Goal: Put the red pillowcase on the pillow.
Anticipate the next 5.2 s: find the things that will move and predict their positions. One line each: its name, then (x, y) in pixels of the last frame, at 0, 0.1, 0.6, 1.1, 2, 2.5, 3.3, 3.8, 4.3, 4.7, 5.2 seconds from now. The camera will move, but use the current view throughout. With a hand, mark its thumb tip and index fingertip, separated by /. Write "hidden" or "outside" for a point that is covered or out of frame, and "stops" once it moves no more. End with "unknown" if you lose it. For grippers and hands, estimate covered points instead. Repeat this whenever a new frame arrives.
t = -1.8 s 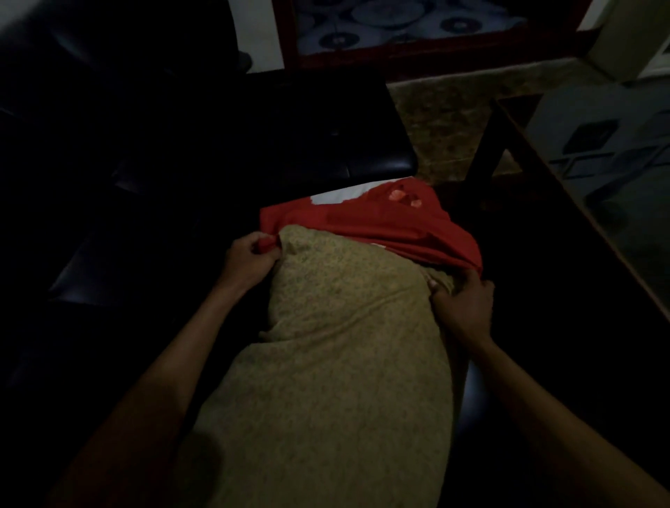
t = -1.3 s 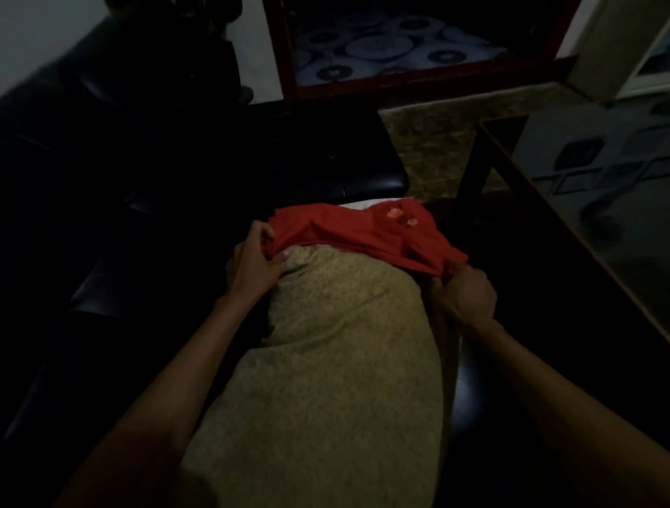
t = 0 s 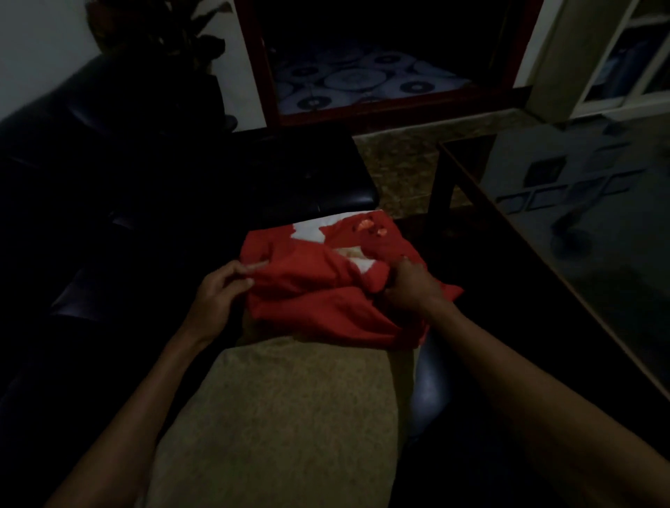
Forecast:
red cat-print pillowcase: (333, 281) (328, 283) (336, 296) (323, 310) (343, 311) (359, 259) (455, 187) (469, 15) (343, 242) (356, 238) (369, 260)
olive patterned pillow: (298, 393) (298, 393) (298, 421) (286, 447) (284, 435) (340, 414) (359, 352) (450, 292) (418, 377) (419, 367) (437, 396)
left hand: (259, 284)/(258, 285) (234, 305)/(235, 306) (307, 318)/(304, 311) (290, 353)/(275, 355) (424, 404)/(404, 335) (380, 338)/(388, 255) (411, 222)/(414, 184) (359, 167)/(366, 167) (315, 310)/(287, 299) (363, 290)/(311, 272) (353, 327)/(335, 333)
right hand: (371, 292)/(382, 263) (373, 289)/(374, 268) (359, 382)/(364, 366) (391, 320)/(408, 288) (413, 341)/(399, 352) (401, 244)/(403, 238) (435, 255)/(425, 258) (469, 95)/(478, 88) (383, 292)/(387, 278) (428, 278)/(464, 264) (435, 307)/(465, 305)

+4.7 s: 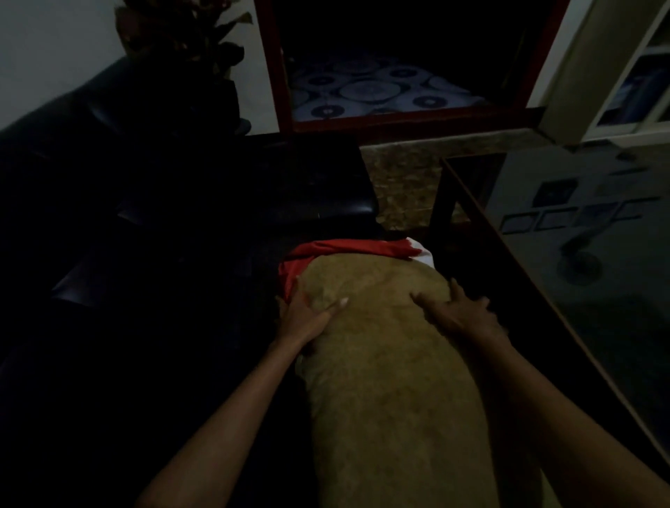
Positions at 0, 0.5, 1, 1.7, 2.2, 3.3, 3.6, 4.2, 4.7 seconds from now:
red cat-print pillowcase: (345, 247) (355, 269) (358, 260) (337, 250) (341, 249) (327, 274) (330, 276) (336, 258) (354, 255)
olive patterned pillow: (396, 377) (409, 406) (380, 380) (373, 361) (391, 374) (394, 401) (397, 399) (394, 372) (403, 366)
left hand: (347, 297)/(301, 276) (334, 333)/(318, 337) (334, 272)/(327, 256) (306, 236)/(303, 228) (364, 279)/(368, 281) (282, 371)/(292, 353) (301, 353)/(286, 372) (364, 296)/(360, 297) (342, 285)/(349, 293)
right hand: (411, 291)/(450, 279) (413, 319)/(445, 320) (350, 290)/(358, 267) (361, 291)/(361, 275) (365, 294)/(362, 291) (365, 295)/(373, 289) (377, 287)/(381, 275) (396, 273)/(403, 265) (438, 282)/(444, 272)

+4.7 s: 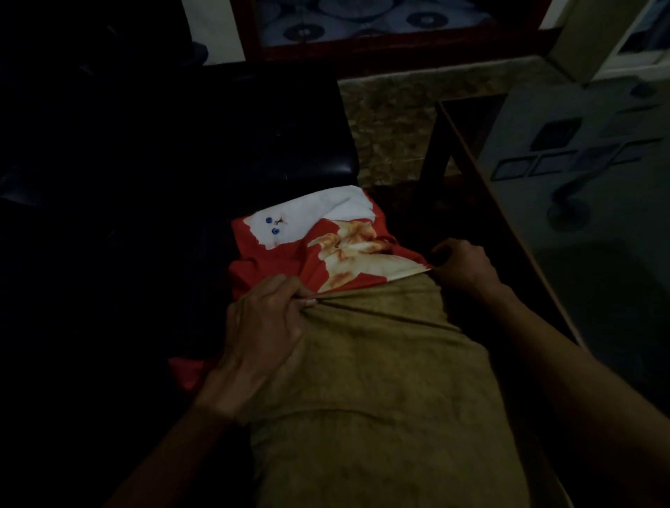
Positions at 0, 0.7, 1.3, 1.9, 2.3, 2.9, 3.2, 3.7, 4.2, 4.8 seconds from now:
red cat-print pillowcase: (319, 246) (318, 234) (333, 230) (307, 294) (308, 284) (288, 290) (284, 294) (266, 316) (267, 324) (247, 283)
olive patterned pillow: (377, 385) (346, 392) (355, 388) (356, 457) (333, 439) (342, 441) (347, 445) (359, 466) (357, 465) (315, 456)
left hand: (298, 300)/(309, 305) (301, 278)/(294, 267) (336, 250)/(338, 252) (324, 356)/(326, 362) (247, 336)/(245, 311) (216, 368)/(215, 342) (181, 398)/(195, 392) (223, 422)/(217, 423) (223, 428)/(182, 385) (173, 353)/(178, 339)
right hand: (424, 271)/(432, 257) (411, 300)/(415, 288) (414, 277)/(411, 283) (370, 318)/(367, 300) (359, 336)/(364, 319) (321, 348)/(318, 331) (301, 335)/(302, 315) (301, 365)/(295, 337) (291, 396)/(297, 359) (331, 319)/(334, 300)

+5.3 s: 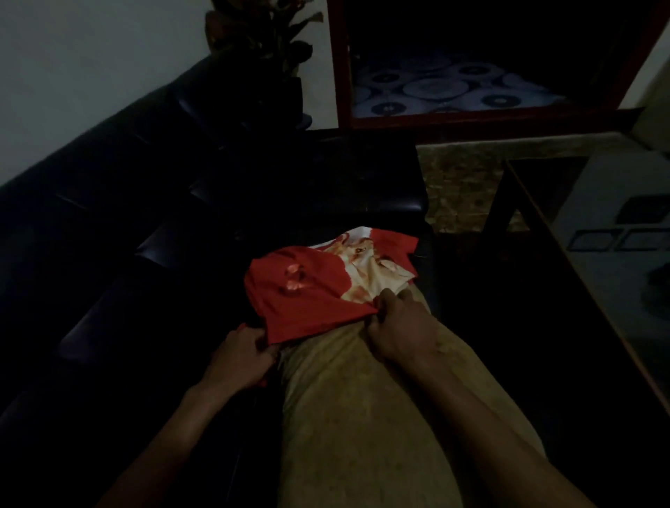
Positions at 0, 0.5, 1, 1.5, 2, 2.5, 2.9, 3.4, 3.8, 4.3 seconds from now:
red cat-print pillowcase: (330, 283) (315, 279) (311, 274) (323, 277) (381, 264) (410, 230) (438, 211) (446, 147) (400, 192) (405, 233)
olive patterned pillow: (377, 403) (367, 397) (361, 380) (363, 376) (388, 378) (422, 364) (381, 360) (383, 324) (363, 335) (353, 350)
left hand: (282, 342)/(268, 358) (284, 344)/(293, 340) (344, 325)/(332, 293) (327, 319)/(327, 323) (337, 306)/(353, 296) (465, 282)/(442, 229) (356, 270)/(374, 254) (348, 225)/(356, 210) (356, 244)/(341, 241) (349, 241)/(348, 238)
right hand: (370, 316)/(377, 308) (339, 315)/(348, 310) (351, 310)/(343, 289) (400, 287)/(422, 278) (464, 312)/(463, 295) (462, 246)/(451, 235) (417, 275)/(432, 243) (440, 211)/(458, 181) (414, 235)/(410, 223) (378, 277)/(376, 268)

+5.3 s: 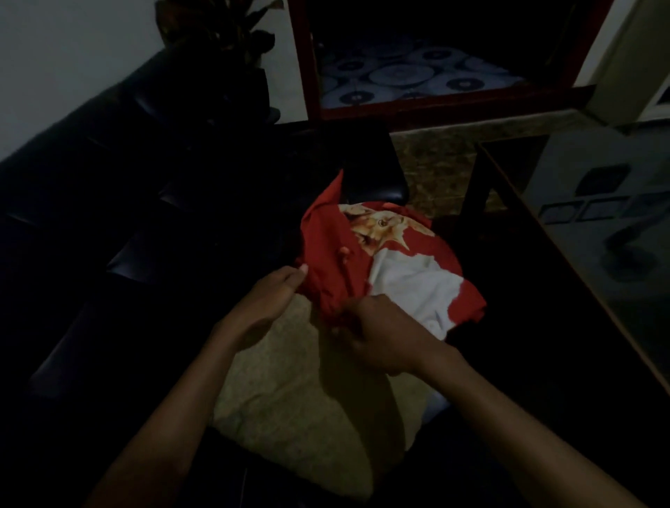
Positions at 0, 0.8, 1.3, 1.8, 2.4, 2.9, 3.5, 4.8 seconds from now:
red cat-print pillowcase: (379, 262) (365, 276) (365, 283) (368, 268) (400, 218) (361, 230) (365, 250) (343, 263)
olive patterned pillow: (325, 377) (313, 399) (325, 395) (322, 389) (390, 361) (366, 357) (341, 390) (331, 377)
left hand: (310, 264)/(316, 275) (340, 287)/(359, 271) (310, 334)/(323, 336) (372, 339)/(390, 290) (340, 309)/(330, 271) (259, 270)/(267, 261) (325, 289)/(314, 292) (302, 258)/(272, 258)
right hand: (341, 327)/(334, 316) (390, 306)/(398, 301) (418, 313)/(408, 321) (429, 296)/(430, 289) (381, 251)/(361, 230) (382, 258)/(372, 244) (337, 310)/(351, 277) (326, 290)/(315, 286)

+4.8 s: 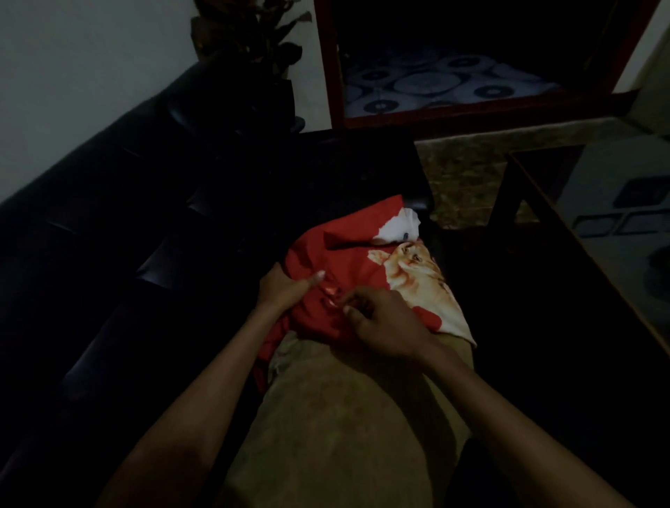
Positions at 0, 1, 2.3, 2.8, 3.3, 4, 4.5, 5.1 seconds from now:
red cat-print pillowcase: (366, 277) (380, 282) (395, 285) (393, 286) (393, 286) (392, 292) (381, 289) (378, 288)
olive patterned pillow: (351, 396) (370, 380) (372, 391) (367, 390) (370, 391) (374, 400) (361, 401) (359, 401)
left hand: (324, 271)/(294, 268) (361, 255)/(368, 232) (392, 254)/(382, 253) (364, 277)/(362, 261) (361, 265)/(367, 277) (371, 277)/(362, 290) (336, 303)/(329, 311) (334, 300)/(337, 288)
right hand: (348, 305)/(337, 301) (408, 225)/(407, 225) (416, 257)/(415, 246) (403, 257)/(431, 247) (414, 260)/(423, 251) (407, 291)/(412, 284) (394, 312)/(383, 302) (371, 319)/(358, 307)

